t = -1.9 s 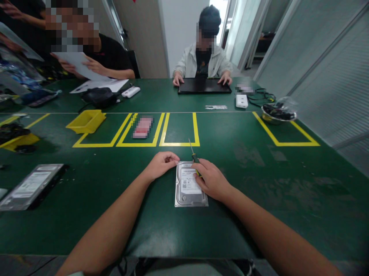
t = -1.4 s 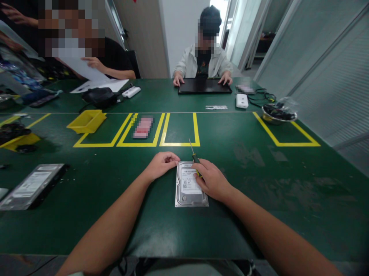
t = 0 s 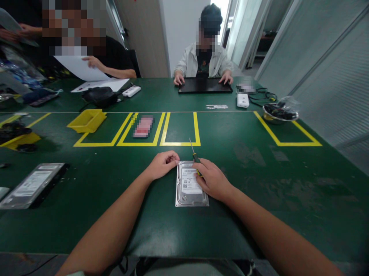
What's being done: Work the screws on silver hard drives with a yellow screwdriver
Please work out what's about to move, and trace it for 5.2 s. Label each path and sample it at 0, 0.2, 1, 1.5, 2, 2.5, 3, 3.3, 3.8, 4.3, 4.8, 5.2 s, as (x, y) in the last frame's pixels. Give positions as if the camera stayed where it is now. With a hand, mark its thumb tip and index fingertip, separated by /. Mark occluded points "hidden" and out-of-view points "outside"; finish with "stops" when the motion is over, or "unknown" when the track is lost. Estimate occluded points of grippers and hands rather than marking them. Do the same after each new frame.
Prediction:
yellow and black screwdriver: (195, 159) (196, 159) (196, 159) (196, 159) (196, 159) (196, 159) (196, 159) (196, 159) (197, 156) (202, 162) (194, 148) (179, 140)
right hand: (197, 175)/(191, 168) (197, 174)/(192, 168) (197, 174)/(192, 168) (197, 174)/(191, 168) (197, 174)/(192, 168) (198, 174)/(192, 168) (197, 175)/(192, 168) (198, 174)/(192, 168) (198, 172)/(192, 165) (199, 170)/(194, 157) (191, 152)/(193, 136) (179, 134)/(180, 127)

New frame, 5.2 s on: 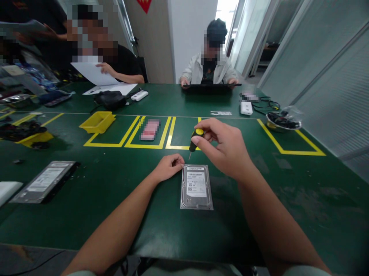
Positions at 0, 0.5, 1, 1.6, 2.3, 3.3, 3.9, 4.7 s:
yellow and black screwdriver: (194, 144) (189, 146) (185, 147) stops
right hand: (194, 139)/(195, 133) (188, 141)/(187, 136) (184, 143)/(184, 139) (184, 143)/(184, 139) (185, 143)/(185, 139) (182, 146)/(184, 142) (185, 146)/(184, 142) (185, 144)/(181, 142)

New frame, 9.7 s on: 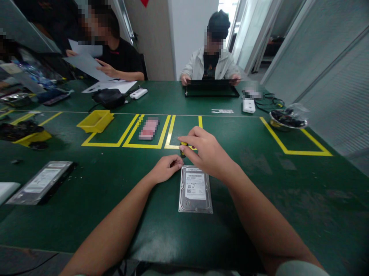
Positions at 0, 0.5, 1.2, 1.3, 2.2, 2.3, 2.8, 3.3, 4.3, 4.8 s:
right hand: (183, 147)/(178, 141) (191, 146)/(178, 147) (188, 147)/(182, 151) (187, 147)/(182, 151) (182, 149)/(178, 143) (180, 149)/(181, 145) (177, 147)/(184, 147) (184, 145)/(177, 144) (183, 146)/(183, 147) (189, 146)/(178, 146)

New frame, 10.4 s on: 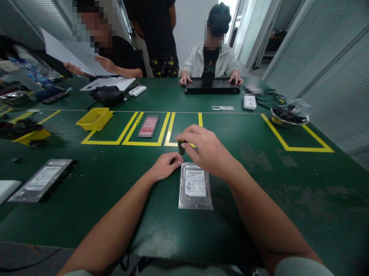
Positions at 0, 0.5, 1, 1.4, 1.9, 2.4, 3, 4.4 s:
right hand: (186, 143)/(176, 141) (186, 144)/(176, 140) (182, 145)/(177, 139) (175, 147)/(182, 145) (180, 144)/(176, 141) (189, 144)/(175, 147) (179, 145)/(176, 141) (175, 152)/(178, 145)

